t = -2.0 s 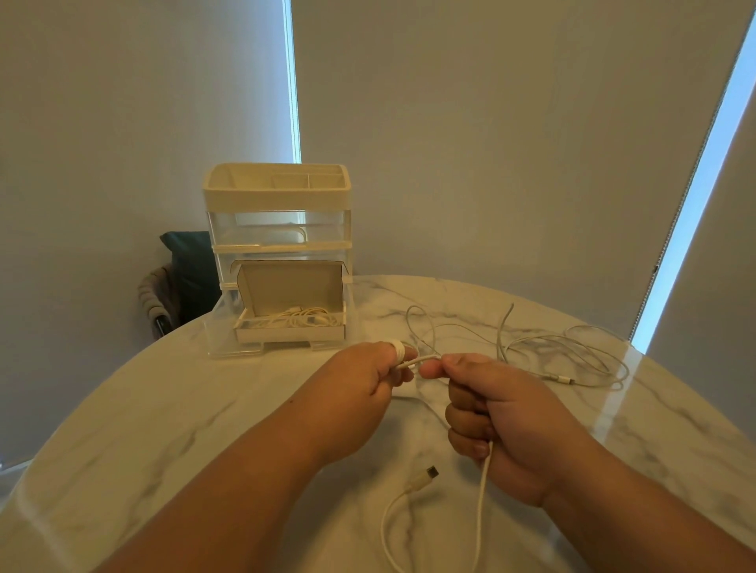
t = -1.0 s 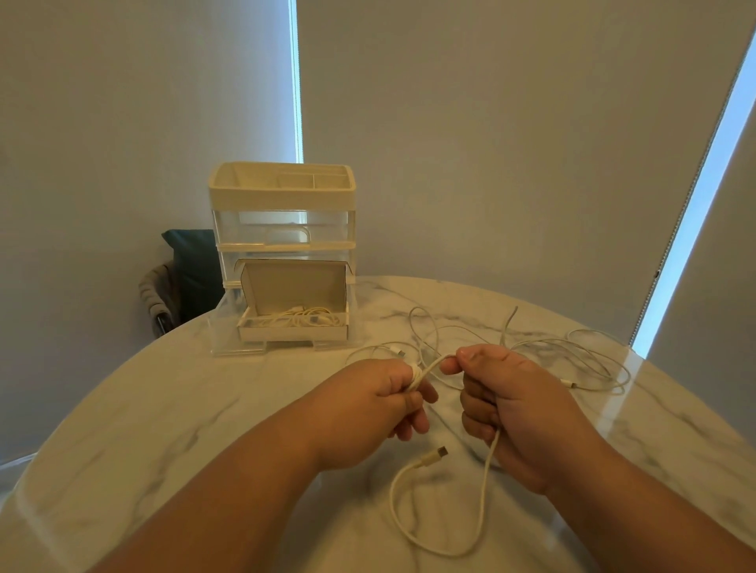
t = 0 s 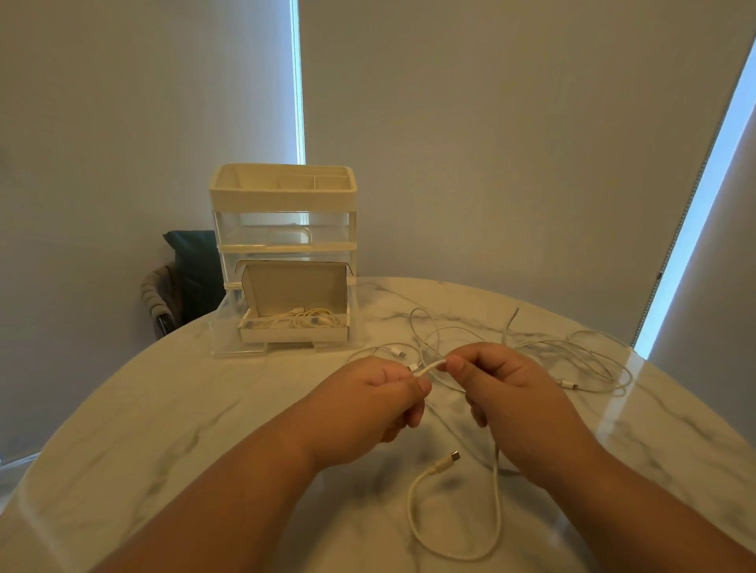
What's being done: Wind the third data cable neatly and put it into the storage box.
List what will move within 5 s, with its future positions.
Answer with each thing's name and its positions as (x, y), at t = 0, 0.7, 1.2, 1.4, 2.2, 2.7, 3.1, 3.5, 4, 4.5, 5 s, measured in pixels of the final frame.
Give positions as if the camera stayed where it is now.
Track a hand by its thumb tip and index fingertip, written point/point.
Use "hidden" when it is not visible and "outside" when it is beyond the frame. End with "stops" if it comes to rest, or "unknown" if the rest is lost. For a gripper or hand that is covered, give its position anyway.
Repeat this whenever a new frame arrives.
thick white USB cable: (425, 370) (434, 382) (382, 350) (375, 350) (363, 358) (376, 341) (359, 351) (357, 355) (388, 336) (431, 380) (417, 409)
left hand: (429, 382)/(415, 423) (459, 373)/(489, 386) (383, 311)/(407, 288) (375, 314)/(391, 294) (354, 327)/(372, 313) (391, 328)/(404, 312) (348, 315)/(368, 307) (347, 318)/(360, 304) (404, 339)/(422, 328) (444, 388)/(436, 415) (448, 411)/(467, 434)
right hand: (450, 359)/(438, 374) (454, 354)/(441, 364) (404, 407)/(382, 426) (398, 428)/(366, 399) (379, 458)/(351, 442) (405, 403)/(399, 418) (415, 389)/(408, 405) (406, 404)/(390, 407) (433, 373)/(403, 376) (442, 376)/(435, 391) (446, 370)/(434, 363)

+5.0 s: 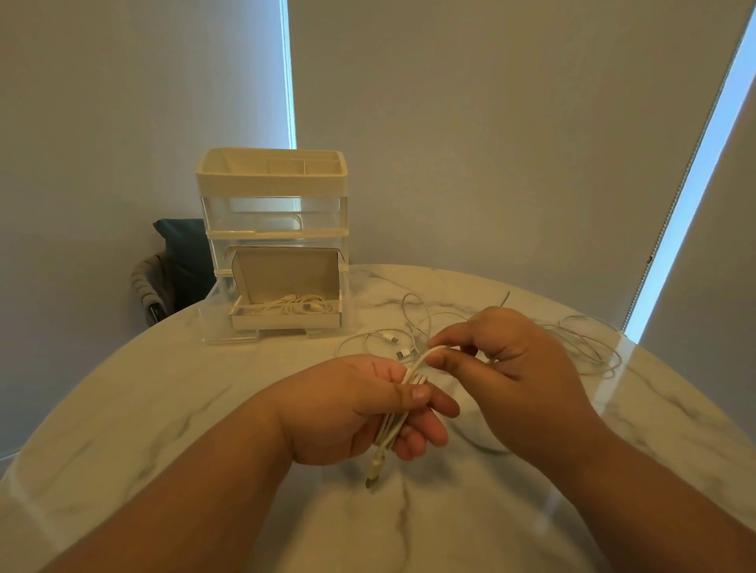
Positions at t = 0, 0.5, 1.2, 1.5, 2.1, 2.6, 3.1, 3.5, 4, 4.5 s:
thick white USB cable: (405, 390) (395, 378) (395, 355) (368, 330) (358, 341) (376, 328) (391, 330) (416, 395) (414, 375) (405, 390)
left hand: (436, 392)/(455, 414) (422, 353)/(433, 409) (382, 303)/(382, 346) (346, 277)/(350, 308) (353, 304)/(377, 288) (392, 326)/(409, 311) (402, 340)/(420, 322) (429, 348)/(456, 372) (435, 372)/(457, 378) (430, 361)/(464, 374)
right hand: (435, 352)/(423, 344) (429, 355)/(417, 363) (417, 369)/(399, 383) (406, 386)/(390, 398) (387, 415)/(360, 408) (407, 377)/(398, 386) (406, 373)/(390, 372) (426, 365)/(420, 371) (462, 309)/(431, 313) (424, 399)/(422, 389)

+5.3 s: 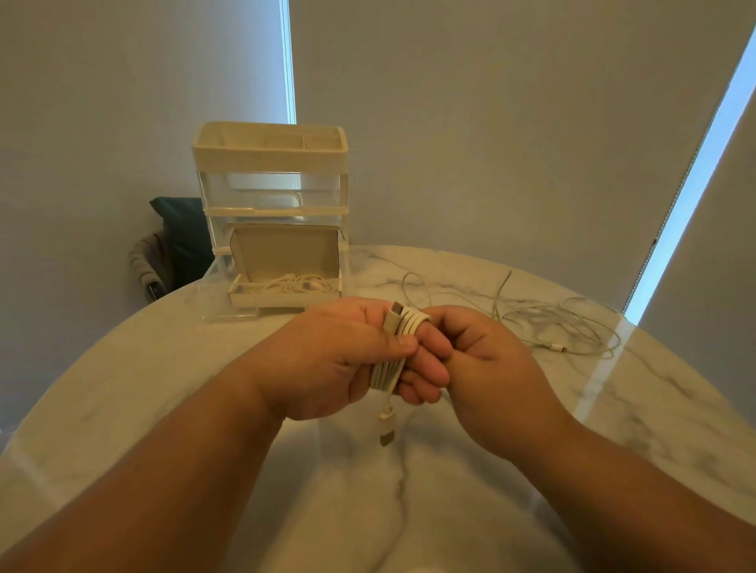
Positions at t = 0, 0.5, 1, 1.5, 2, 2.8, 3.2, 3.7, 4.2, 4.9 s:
thick white USB cable: (395, 352) (409, 327) (431, 313) (418, 347) (418, 367) (418, 353) (418, 354) (421, 362) (411, 362) (408, 363)
left hand: (417, 343)/(448, 355) (406, 338)/(428, 348) (422, 314)/(432, 327) (413, 356)/(423, 371) (423, 361)/(417, 362) (407, 348)/(431, 335) (410, 330)/(429, 332) (417, 344)/(432, 346) (415, 346)/(418, 343) (401, 325)/(420, 339)
right hand: (420, 353)/(396, 336) (426, 340)/(401, 339) (438, 319)/(412, 317) (411, 355)/(401, 323) (421, 348)/(416, 347) (436, 326)/(435, 330) (429, 341)/(440, 329) (421, 338)/(416, 343) (426, 330)/(418, 335) (428, 341)/(417, 345)

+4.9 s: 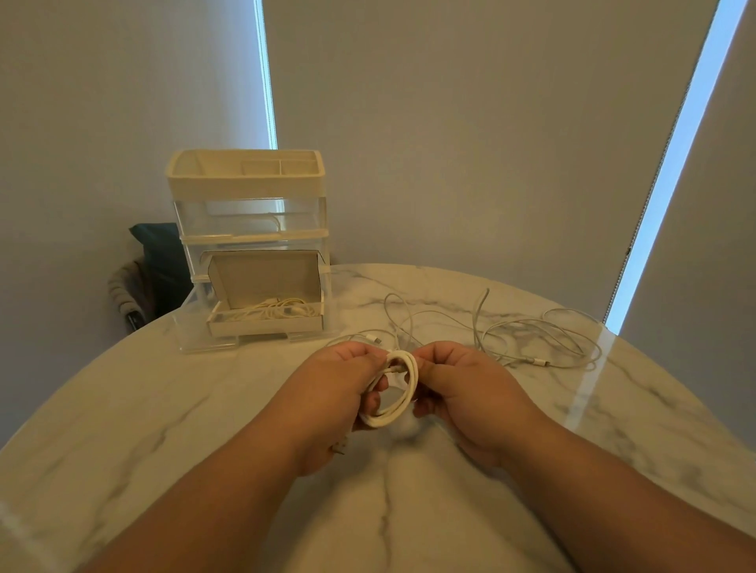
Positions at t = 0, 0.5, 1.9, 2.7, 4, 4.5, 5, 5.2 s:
thick white USB cable: (390, 389) (390, 400) (411, 372) (402, 368) (403, 373) (390, 372) (402, 384) (392, 371)
left hand: (380, 350)/(400, 363) (384, 364)/(395, 376) (373, 357)/(378, 351) (397, 367)/(407, 364) (387, 365)/(384, 377) (359, 354)/(355, 368) (388, 376)/(391, 380) (375, 367)/(379, 368)
right hand: (409, 364)/(398, 370) (406, 360)/(392, 354) (417, 356)/(395, 354) (411, 353)/(389, 343) (414, 351)/(393, 353) (403, 346)/(404, 367) (402, 359)/(396, 358) (409, 355)/(400, 347)

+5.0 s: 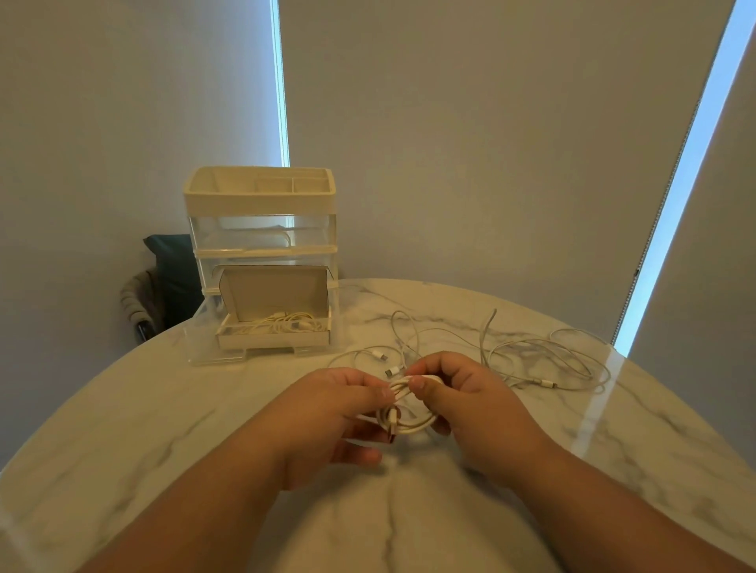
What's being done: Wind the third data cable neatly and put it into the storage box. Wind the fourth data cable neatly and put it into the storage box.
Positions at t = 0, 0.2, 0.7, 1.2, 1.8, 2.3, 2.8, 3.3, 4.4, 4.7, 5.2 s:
thick white USB cable: (409, 404) (399, 391) (395, 382) (373, 380) (280, 317) (243, 307) (243, 320) (240, 321) (247, 327) stops
thin white charging cable: (543, 359) (543, 359) (543, 359) (543, 359) (543, 359) (543, 359) (543, 359) (543, 359) (543, 359) (461, 463) (441, 410)
left hand: (394, 396)/(397, 400) (382, 386)/(385, 387) (383, 403)/(379, 372) (354, 378)/(354, 379) (269, 304)/(269, 305) (233, 291)/(231, 293) (227, 308)/(217, 299) (222, 306)/(214, 299) (375, 387)/(380, 372) (386, 410)/(378, 396) (380, 373)/(374, 381)
right hand: (409, 378)/(402, 377) (416, 374)/(407, 366) (422, 376)/(413, 371) (398, 392)/(393, 366) (303, 326)/(302, 319) (267, 305)/(264, 302) (267, 315)/(265, 317) (258, 309)/(257, 311) (492, 348)/(479, 341) (450, 392)/(444, 382) (442, 446)/(445, 440)

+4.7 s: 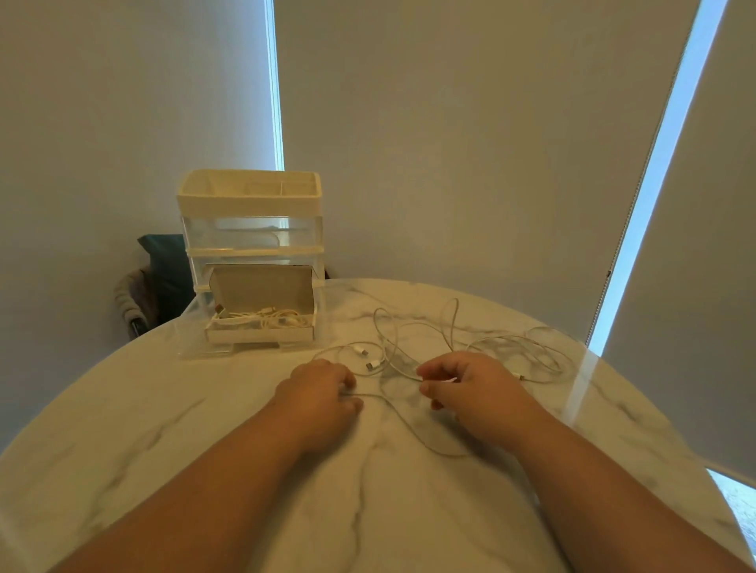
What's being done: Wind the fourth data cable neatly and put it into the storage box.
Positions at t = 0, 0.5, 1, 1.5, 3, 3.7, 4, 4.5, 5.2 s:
thin white charging cable: (431, 448) (414, 399) (427, 344) (462, 339) (409, 339) (404, 351) (407, 355) (406, 356) (395, 360)
left hand: (363, 399)/(357, 387) (356, 363)/(351, 371) (332, 328)/(306, 339) (325, 359)/(300, 388) (384, 363)/(406, 354) (397, 368)/(423, 363) (407, 382)/(430, 371) (403, 393)/(421, 381) (398, 366)/(428, 375)
right hand: (421, 381)/(415, 373) (411, 430)/(415, 426) (478, 344)/(483, 363) (538, 308)/(534, 330) (417, 342)/(403, 316) (415, 343)/(409, 341) (415, 351)/(406, 347) (412, 348)/(407, 345) (401, 362)/(389, 371)

